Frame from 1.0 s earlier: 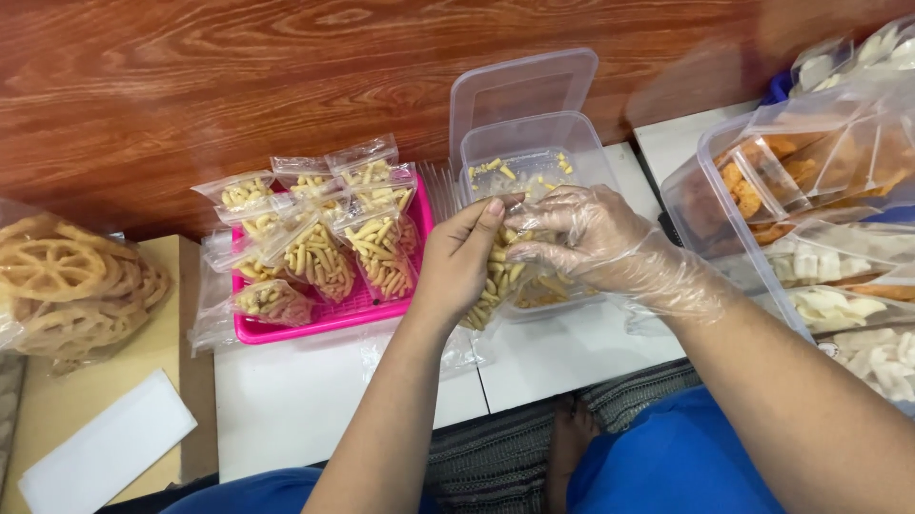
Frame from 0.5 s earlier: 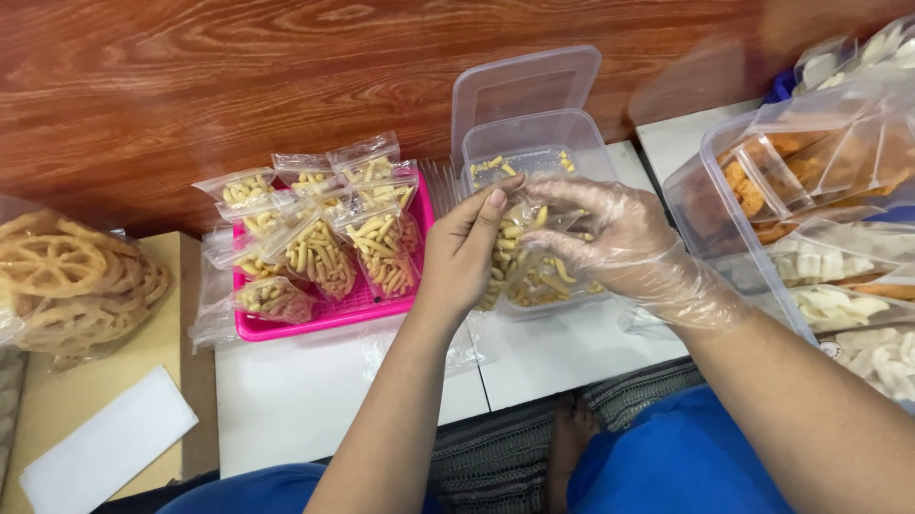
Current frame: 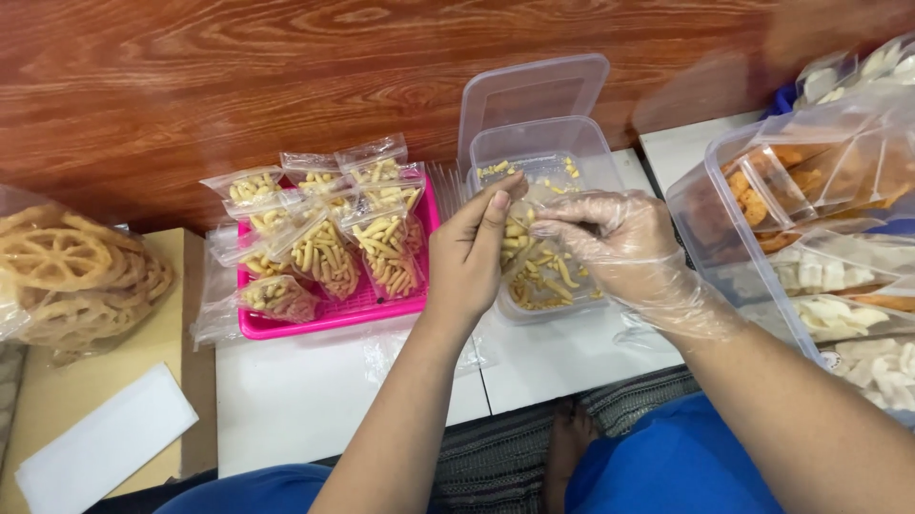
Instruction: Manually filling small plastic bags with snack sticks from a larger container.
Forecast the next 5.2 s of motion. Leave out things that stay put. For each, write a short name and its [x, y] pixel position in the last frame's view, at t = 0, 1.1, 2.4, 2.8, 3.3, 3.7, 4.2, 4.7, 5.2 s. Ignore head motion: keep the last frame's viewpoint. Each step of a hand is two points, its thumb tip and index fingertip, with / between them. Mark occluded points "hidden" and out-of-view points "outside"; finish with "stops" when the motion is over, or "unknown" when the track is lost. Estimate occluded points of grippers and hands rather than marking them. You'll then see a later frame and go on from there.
small clear bag of yellow snack sticks: [516, 240] [517, 269] [525, 276] [509, 260] [505, 252] [485, 258] [433, 277] [408, 279] [395, 275]
left hand: [502, 196]/[524, 174] [529, 217]/[530, 210] [526, 203]/[538, 210] [501, 203]/[511, 207] [495, 202]/[507, 207] [490, 230]/[488, 220] [424, 243]/[426, 241] [393, 274]/[392, 263] [383, 269]/[381, 258]
right hand: [537, 226]/[539, 210] [546, 224]/[535, 213] [539, 222]/[540, 208] [553, 236]/[548, 218] [538, 228]/[533, 225] [528, 218]/[516, 216] [454, 240]/[449, 241] [433, 247]/[428, 246] [421, 244]/[415, 244]

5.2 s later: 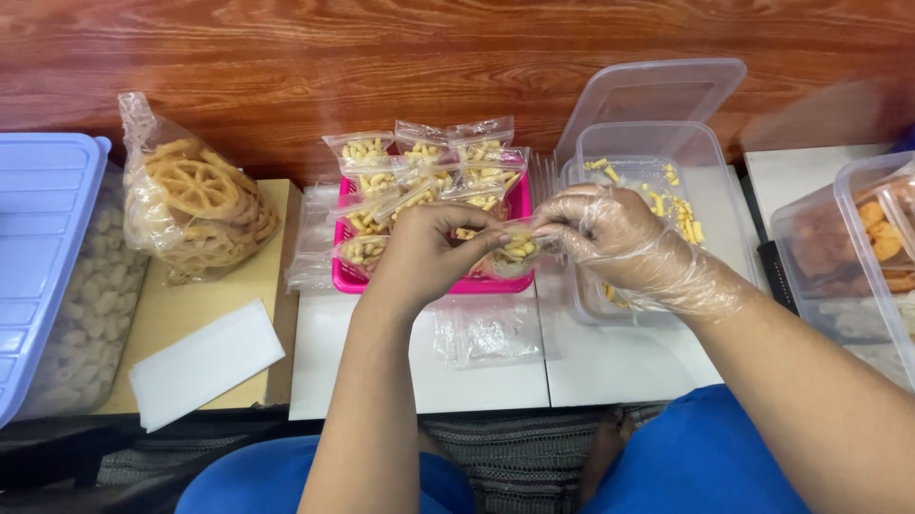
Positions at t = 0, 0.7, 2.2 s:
small clear bag of yellow snack sticks: [513, 250] [477, 245] [458, 254]
left hand: [506, 242]/[506, 231] [473, 236]/[474, 225] [442, 227]/[456, 224]
right hand: [541, 224]/[534, 223] [504, 223]/[502, 215] [446, 237]/[434, 216]

